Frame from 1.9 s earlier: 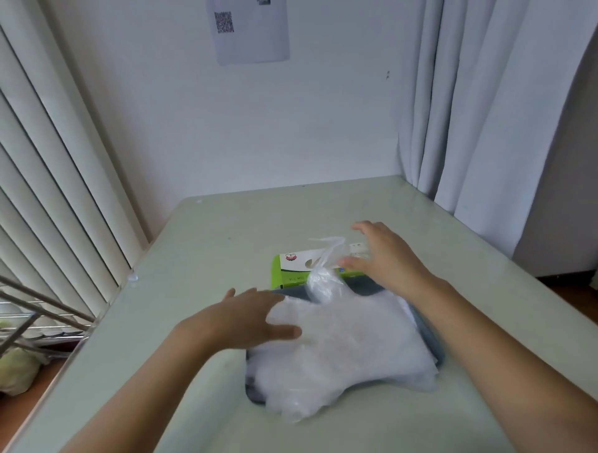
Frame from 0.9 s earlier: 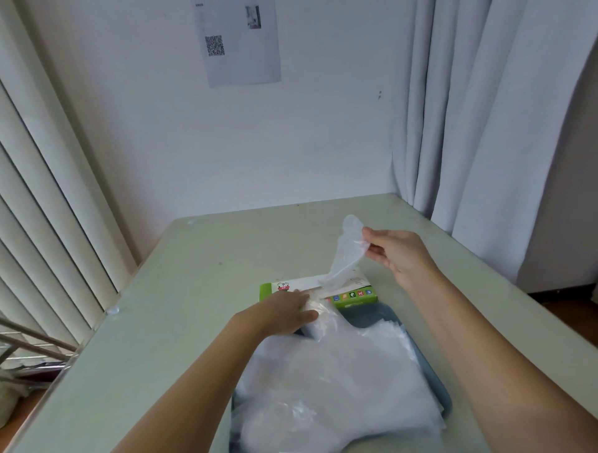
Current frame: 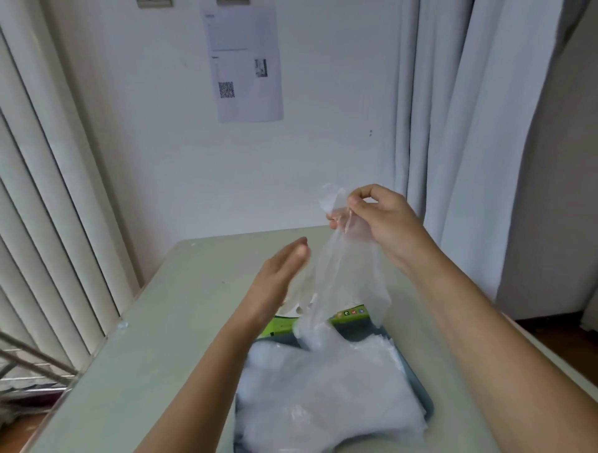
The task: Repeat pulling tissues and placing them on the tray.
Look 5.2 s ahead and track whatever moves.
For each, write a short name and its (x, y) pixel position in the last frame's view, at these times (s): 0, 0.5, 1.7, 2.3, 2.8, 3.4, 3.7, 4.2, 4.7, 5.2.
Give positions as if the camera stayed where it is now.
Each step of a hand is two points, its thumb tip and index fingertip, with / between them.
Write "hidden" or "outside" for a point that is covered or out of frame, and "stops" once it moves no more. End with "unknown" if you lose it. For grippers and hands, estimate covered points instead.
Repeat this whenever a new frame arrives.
clear plastic glove: (348, 266) (336, 300) (320, 387) (324, 395) (322, 394) (328, 401) (333, 399) (332, 395) (326, 396) (324, 395)
left hand: (308, 246)/(313, 238) (296, 287)/(308, 310) (295, 367)/(295, 378) (290, 413)/(285, 409) (298, 328)/(303, 308) (323, 370)/(328, 345) (330, 401)/(317, 383) (317, 393)/(319, 351) (345, 419)/(345, 361) (358, 424)/(351, 357)
right hand: (350, 199)/(349, 205) (330, 266)/(349, 226) (359, 362)/(351, 355) (379, 370)/(391, 381) (383, 374)/(391, 384) (352, 401)/(361, 341) (314, 448)/(316, 375) (303, 430)/(283, 406) (322, 402)/(349, 342) (341, 347)/(335, 311)

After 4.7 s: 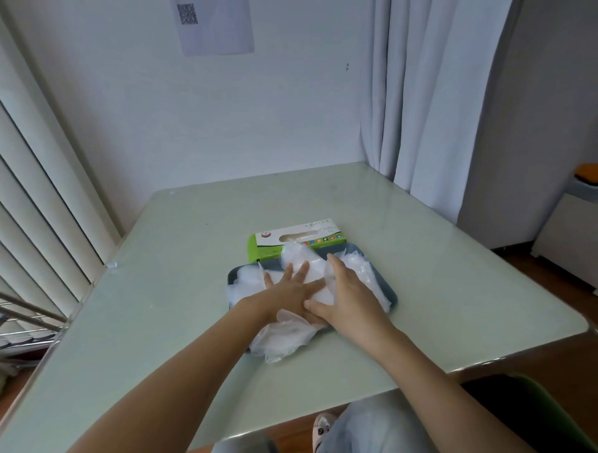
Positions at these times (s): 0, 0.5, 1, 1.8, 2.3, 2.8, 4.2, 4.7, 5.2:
clear plastic glove: hidden hidden hidden hidden hidden (290, 238) (332, 183) (311, 200) (301, 205)
left hand: (325, 317)/(325, 276) (336, 318)/(330, 272) (319, 310)/(307, 265) (271, 284)/(265, 263) (269, 234)/(268, 222) (281, 252)/(273, 226) (330, 176)/(329, 180) (293, 161)/(292, 166) (314, 162)/(308, 164)
right hand: (305, 301)/(327, 255) (319, 255)/(314, 228) (307, 283)/(310, 263) (324, 267)/(337, 255) (293, 232)/(287, 238) (292, 234)/(290, 236) (351, 162)/(341, 156) (375, 146)/(339, 165) (310, 190)/(308, 156)

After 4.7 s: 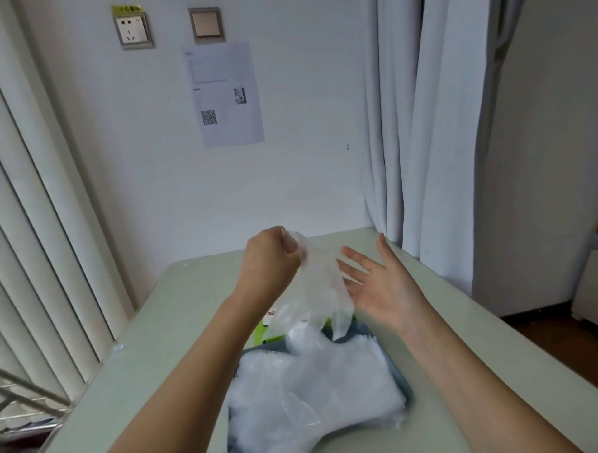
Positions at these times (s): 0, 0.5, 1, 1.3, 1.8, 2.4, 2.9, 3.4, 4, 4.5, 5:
clear plastic glove: (310, 290) (299, 296) (313, 309) (303, 352) (307, 382) (309, 395) (306, 392) (318, 389) (318, 391) (315, 393) (322, 391)
left hand: (292, 250)/(291, 257) (310, 255)/(305, 258) (289, 267)/(300, 303) (296, 329)/(295, 345) (308, 345)/(313, 399) (284, 409)/outside (310, 329)/(309, 314) (324, 384)/(319, 344) (318, 382)/(319, 346) (310, 405)/(316, 347) (320, 420)/(309, 350)
right hand: (370, 235)/(337, 251) (308, 281)/(306, 247) (346, 291)/(331, 294) (340, 335)/(334, 339) (342, 359)/(337, 364) (345, 362)/(340, 370) (342, 363)/(340, 366) (341, 349)/(350, 324) (289, 435)/(287, 432) (296, 372)/(300, 348) (337, 403)/(354, 349)

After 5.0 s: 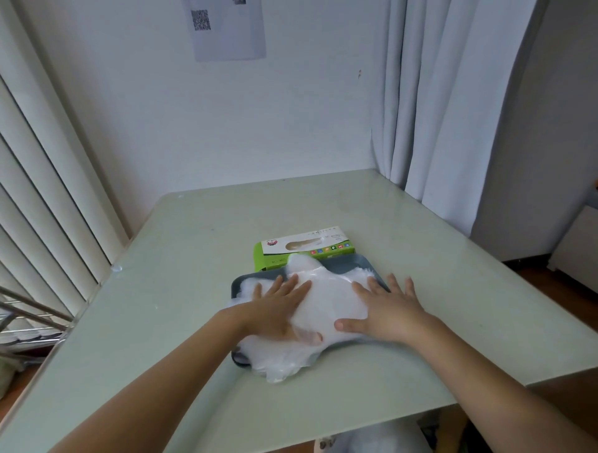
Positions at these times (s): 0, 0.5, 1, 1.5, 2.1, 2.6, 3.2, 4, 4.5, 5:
clear plastic glove: hidden hidden hidden (297, 248) (300, 244) (311, 190) (322, 213) (269, 238) (297, 287) (310, 306)
left hand: (318, 335)/(310, 277) (291, 361)/(292, 289) (267, 242)/(266, 232) (277, 260)/(272, 239) (276, 262)/(275, 239) (278, 261)/(278, 244) (264, 168)/(314, 193) (293, 211)/(291, 215) (301, 258)/(294, 260) (308, 263)/(299, 244)
right hand: (336, 322)/(353, 278) (337, 289)/(356, 274) (317, 230)/(316, 224) (298, 247)/(298, 250) (298, 239)/(297, 239) (332, 163)/(323, 162) (322, 181)/(305, 194) (309, 189)/(311, 157) (340, 259)/(344, 269) (358, 284)/(364, 294)

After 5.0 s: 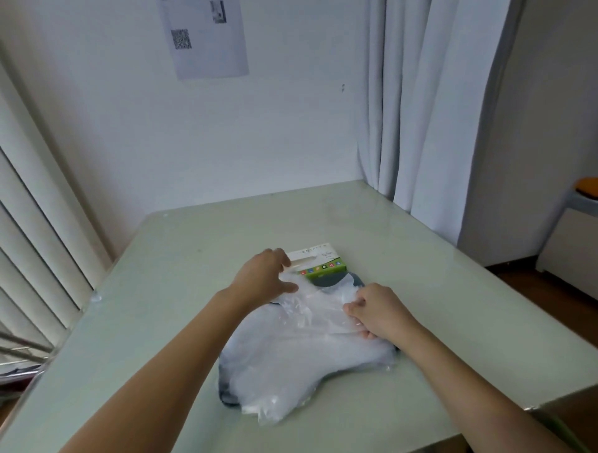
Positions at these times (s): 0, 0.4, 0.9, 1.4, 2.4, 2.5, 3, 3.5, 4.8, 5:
clear plastic glove: (301, 332) (306, 344) (307, 340) (303, 340) stops
clear plastic glove: hidden hidden hidden hidden hidden hidden hidden (288, 272) (302, 239) (299, 226)
left hand: (297, 285)/(288, 265) (318, 338)/(320, 318) (318, 369)/(321, 323) (323, 375)/(320, 321) (248, 429)/(248, 335) (224, 429)/(236, 334) (247, 290)/(247, 271) (269, 283)/(265, 260) stops
right hand: (350, 306)/(357, 316) (355, 308)/(364, 315) (367, 310)/(369, 306) (304, 323)/(305, 323) (378, 321)/(368, 318) (381, 306)/(374, 308) (307, 259)/(306, 257) (293, 265)/(300, 253) (329, 224)/(332, 228) (327, 211)/(329, 216)

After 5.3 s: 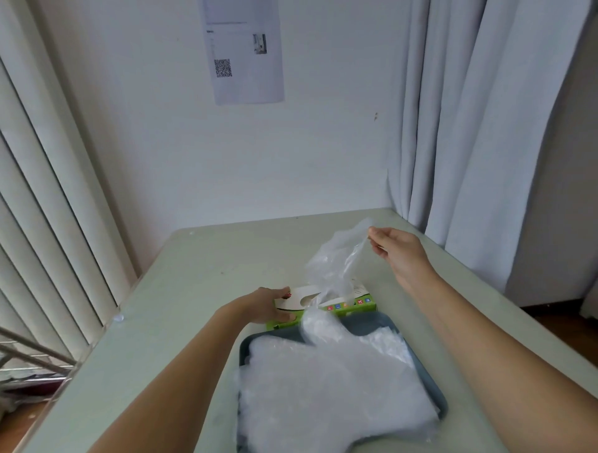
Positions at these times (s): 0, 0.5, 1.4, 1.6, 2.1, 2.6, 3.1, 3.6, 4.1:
clear plastic glove: (336, 260) (356, 240) (351, 277) (309, 324) (291, 350) (305, 370) (316, 369) (324, 393) (334, 394)
left hand: (295, 316)/(287, 288) (297, 239)/(305, 244) (333, 267)/(341, 272) (310, 263)/(316, 269) (315, 262)/(316, 270) (258, 306)/(271, 290) (272, 318)/(277, 317) (295, 307)/(306, 303) (338, 409)/(336, 361)
right hand: (368, 230)/(368, 237) (387, 209)/(370, 211) (377, 263)/(352, 248) (389, 260)/(344, 282) (277, 359)/(289, 298) (376, 306)/(349, 323) (360, 328)/(359, 336) (365, 339)/(376, 355) (371, 340)/(378, 354)

